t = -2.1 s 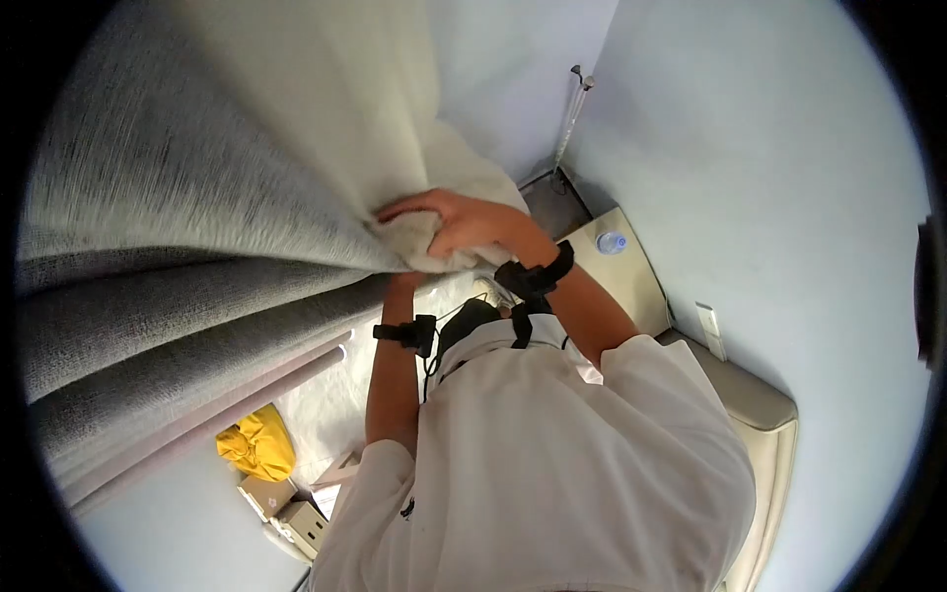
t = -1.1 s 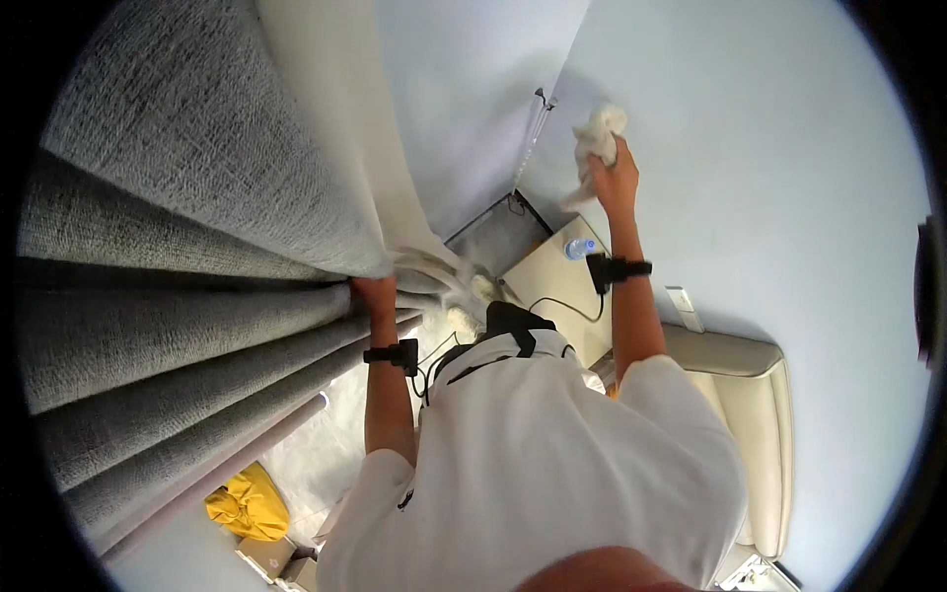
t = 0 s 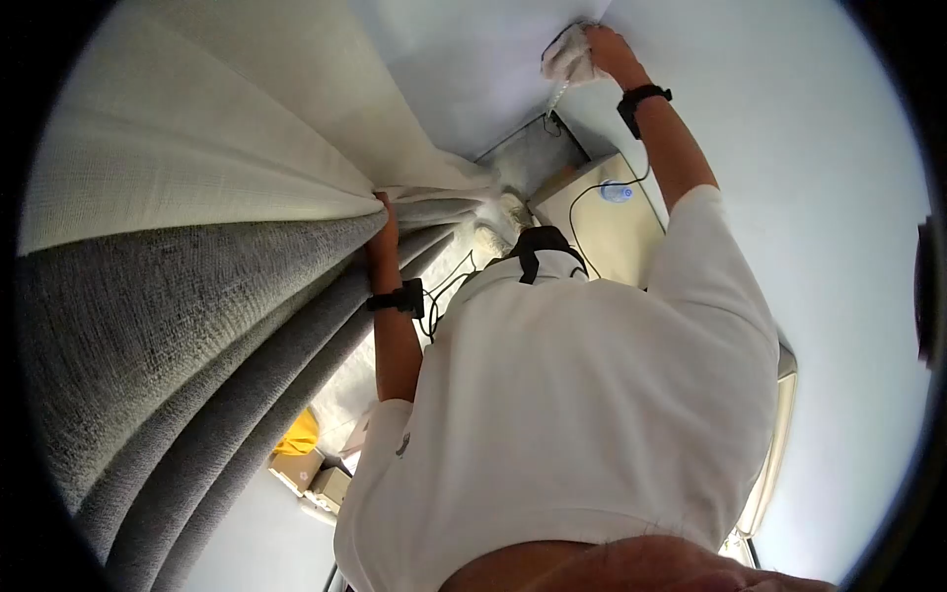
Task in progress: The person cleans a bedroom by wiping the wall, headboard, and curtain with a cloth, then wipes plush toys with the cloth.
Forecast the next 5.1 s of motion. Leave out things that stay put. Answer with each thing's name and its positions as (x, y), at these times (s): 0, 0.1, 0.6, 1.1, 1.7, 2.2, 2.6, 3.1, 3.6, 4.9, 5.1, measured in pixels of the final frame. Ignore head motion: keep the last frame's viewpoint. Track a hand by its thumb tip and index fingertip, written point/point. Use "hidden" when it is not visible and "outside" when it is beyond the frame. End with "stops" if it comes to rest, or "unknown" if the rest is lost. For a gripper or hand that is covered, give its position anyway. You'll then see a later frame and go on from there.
off-white cleaning cloth: (571, 56) (573, 57) (566, 53) (560, 52) (560, 55) (562, 49) (568, 43) (582, 114) (559, 109) (524, 183) (556, 218)
gray and cream curtain: (207, 281) (205, 289) (214, 295) (208, 279) (207, 291) (206, 289) (210, 285) (213, 306) (210, 224) (426, 39) (265, 108)
pearl bead curtain tieback: (556, 95) (556, 95) (556, 95) (556, 95) (556, 95) (556, 95) (556, 95) (556, 95) (556, 95) (572, 131) (547, 153)
left hand: (379, 193)/(377, 195) (375, 194)/(372, 194) (379, 193)/(371, 202) (382, 186)/(377, 184) (390, 185)/(374, 183) (385, 191)/(376, 189) (381, 195)/(376, 194) (383, 184)/(372, 184) (407, 145)/(471, 163) (538, 158)/(542, 154) (544, 167)/(546, 171)
right hand: (591, 43)/(585, 32) (592, 44)/(586, 35) (583, 43)/(584, 37) (576, 34)/(575, 22) (577, 31)/(577, 29) (583, 31)/(584, 26) (593, 50)/(591, 23) (594, 95)/(596, 68) (572, 89)/(575, 75) (555, 169)/(572, 141) (578, 228)/(575, 207)

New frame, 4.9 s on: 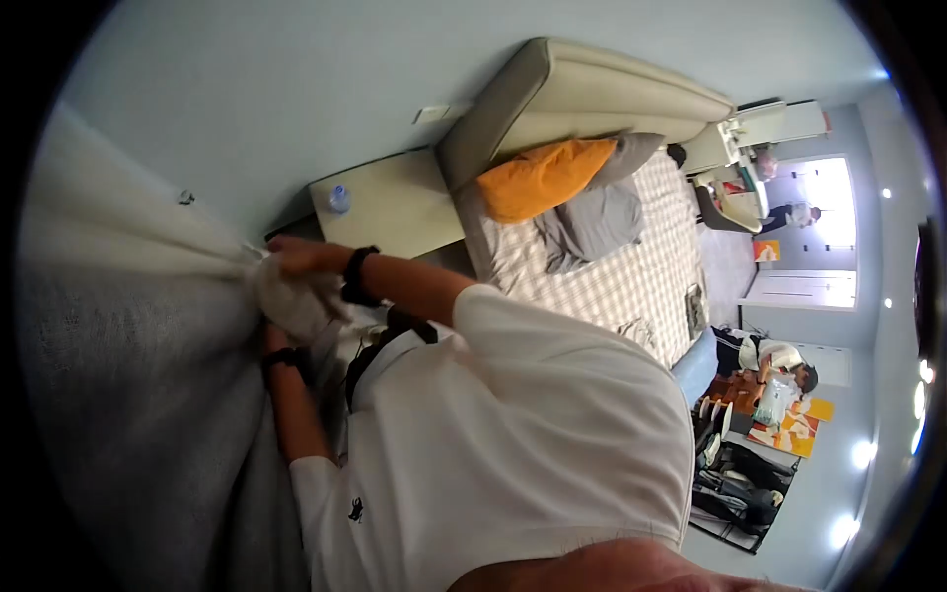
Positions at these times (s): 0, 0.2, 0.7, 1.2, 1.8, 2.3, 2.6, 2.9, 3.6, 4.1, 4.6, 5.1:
off-white cleaning cloth: (293, 300) (323, 283) (356, 310) (377, 296) (348, 207) (295, 255) (301, 269) (324, 297) (276, 290) (281, 296) (284, 287) (287, 281)
gray and cream curtain: (148, 363) (162, 493) stops
pearl bead curtain tieback: (252, 250) (264, 279) (282, 283) (291, 255) (306, 244) (303, 260) (320, 274) (301, 295) (285, 318) (294, 313) (297, 294) (254, 255)
left hand: (282, 278)/(282, 272) (281, 280)/(288, 277) (278, 272)/(289, 254) (336, 275)/(338, 264) (357, 272)/(359, 274) (349, 259)/(355, 253) (347, 285)/(353, 280) (327, 303)/(340, 292) (310, 322)/(329, 312) (335, 326)/(334, 314) (321, 316)/(332, 320) (236, 253)/(252, 265)
right hand: (285, 271)/(269, 246) (333, 266)/(320, 261) (328, 307)/(310, 278) (345, 287)/(341, 291) (348, 156)/(338, 168) (266, 241)/(260, 251) (274, 258)/(269, 259) (280, 282)/(276, 282) (255, 255)/(257, 274) (245, 266)/(255, 281) (256, 257)/(269, 267) (260, 260)/(265, 268)

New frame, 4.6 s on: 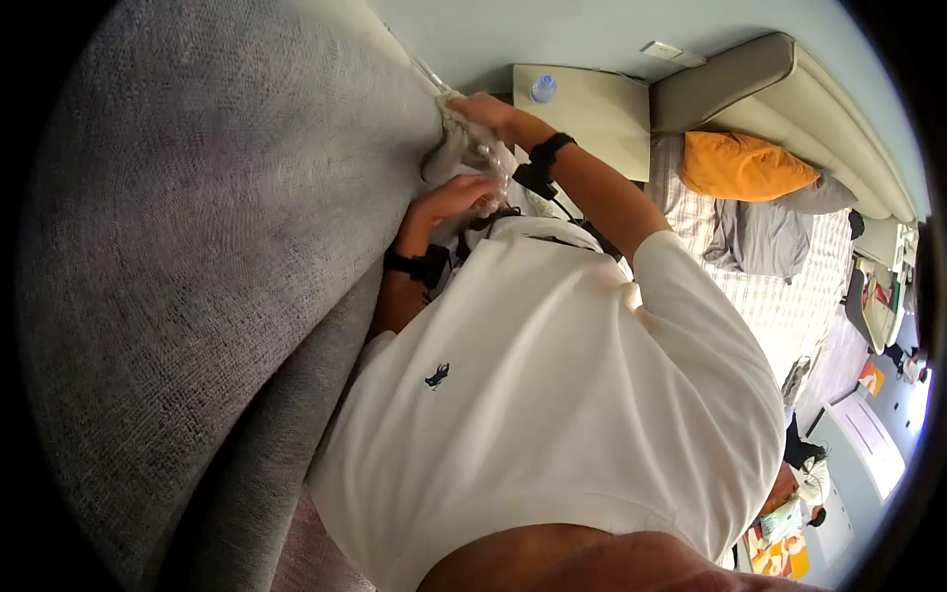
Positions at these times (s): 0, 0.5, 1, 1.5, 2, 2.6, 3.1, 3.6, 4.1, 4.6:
off-white cleaning cloth: (465, 142) (472, 138) (475, 134) (482, 129) (497, 116) (490, 136) (490, 128) (504, 113) (526, 129) (512, 150)
pearl bead curtain tieback: (485, 152) (447, 100) (454, 87) (454, 91) (469, 104) (465, 94) (463, 89) (487, 69) (492, 110) (470, 106)
left hand: (496, 185)/(504, 194) (425, 92)/(440, 109) (459, 86)/(474, 89) (450, 84)/(467, 89) (452, 87)/(466, 92) (462, 81)/(471, 87) (453, 76)/(465, 79) (498, 142)/(502, 130) (537, 162)/(535, 148) (533, 187)/(532, 170)
right hand: (446, 103)/(456, 118) (451, 107)/(452, 117) (463, 114)/(465, 116) (467, 112)/(476, 120) (498, 88)/(502, 91) (473, 132)/(473, 126) (481, 111)/(489, 122) (492, 84)/(490, 94) (520, 117)/(516, 125) (501, 132)/(502, 144)

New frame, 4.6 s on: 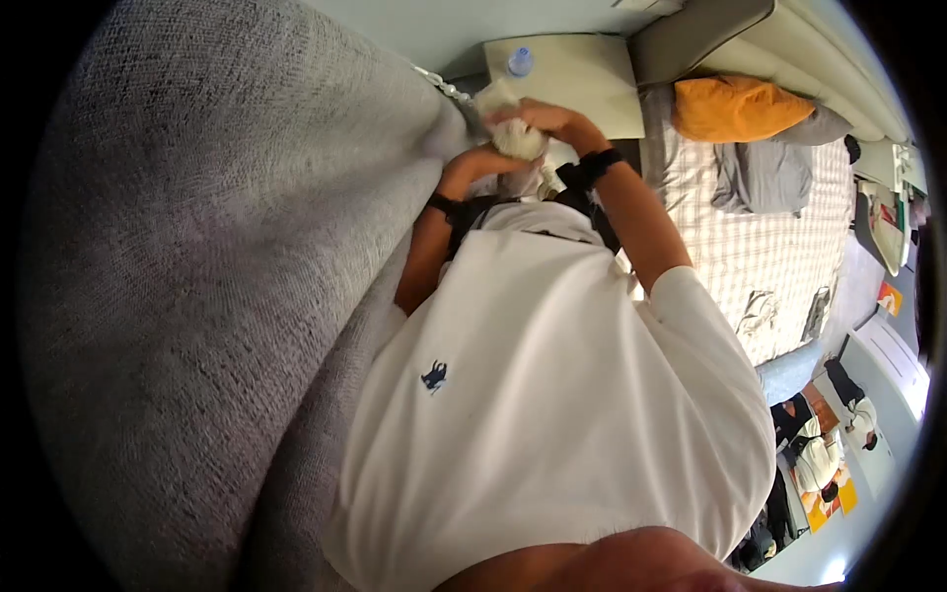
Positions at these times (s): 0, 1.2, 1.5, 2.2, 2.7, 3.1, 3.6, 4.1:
off-white cleaning cloth: (512, 133) (508, 148) (526, 151) (604, 161) (633, 175) (640, 167) (631, 171) (593, 200)
pearl bead curtain tieback: (459, 96) (436, 89) (433, 93) (434, 108) (438, 106) (471, 126) (477, 100) (463, 108)
left hand: (541, 168)/(534, 149) (462, 84)/(441, 72) (458, 78)/(438, 71) (391, 85)/(353, 101) (381, 89)/(375, 93) (480, 101)/(484, 89) (493, 110)/(502, 113) (542, 131)/(541, 140)
right hand: (497, 117)/(499, 129) (485, 136)/(479, 127) (500, 134)/(499, 136) (582, 153)/(577, 149) (614, 156)/(608, 155) (630, 140)/(626, 125) (622, 162)/(615, 140) (577, 189)/(570, 170)

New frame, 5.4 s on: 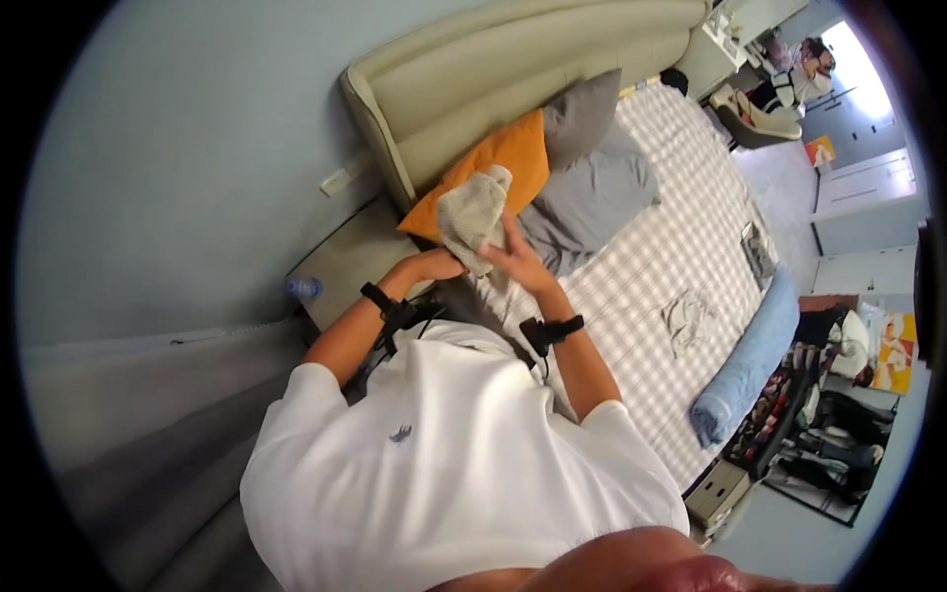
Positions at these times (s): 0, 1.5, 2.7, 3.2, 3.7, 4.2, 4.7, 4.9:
off-white cleaning cloth: (472, 216) (409, 46) (487, 34) (489, 32) (484, 39) (496, 38) (549, 38) (540, 37)
left hand: (480, 273)/(488, 257) (590, 60)/(618, 51) (737, 61)/(761, 54) (687, 18)/(723, 10) outside (482, 17)/(483, 6) (466, 51)/(479, 30) (461, 53)/(478, 36)
right hand: (478, 251)/(498, 200) (439, 63)/(425, 34) (521, 41)/(521, 37) (517, 50)/(518, 39) (499, 51)/(499, 40) (509, 44)/(502, 32) (556, 34)/(552, 21) (547, 35)/(549, 18)

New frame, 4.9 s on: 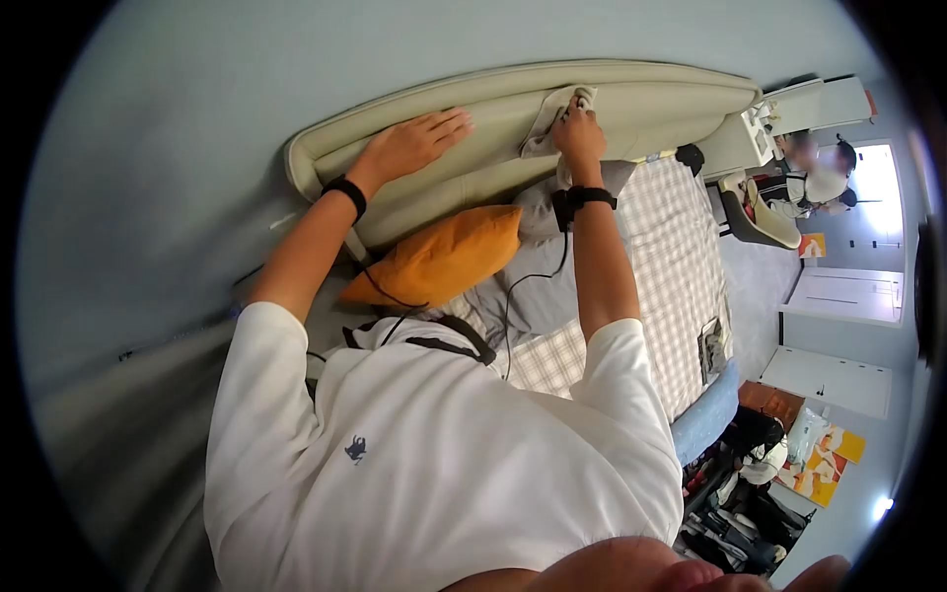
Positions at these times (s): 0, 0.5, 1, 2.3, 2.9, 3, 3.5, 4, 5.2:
off-white cleaning cloth: (553, 121) (414, 217) (498, 117) (698, 97) (674, 103) (667, 104) (675, 100) (664, 99) (673, 99)
left hand: (441, 141)/(468, 123) (439, 133)/(448, 109) (435, 139)/(438, 112) (546, 103)/(549, 78) stops
right hand: (562, 123)/(575, 98) (442, 225)/(442, 204) (528, 129)/(544, 112) (716, 104)/(716, 91) (672, 84)/(675, 82) (667, 86)/(669, 78) (676, 87)/(674, 83) (670, 93)/(663, 82) (655, 93)/(651, 81)

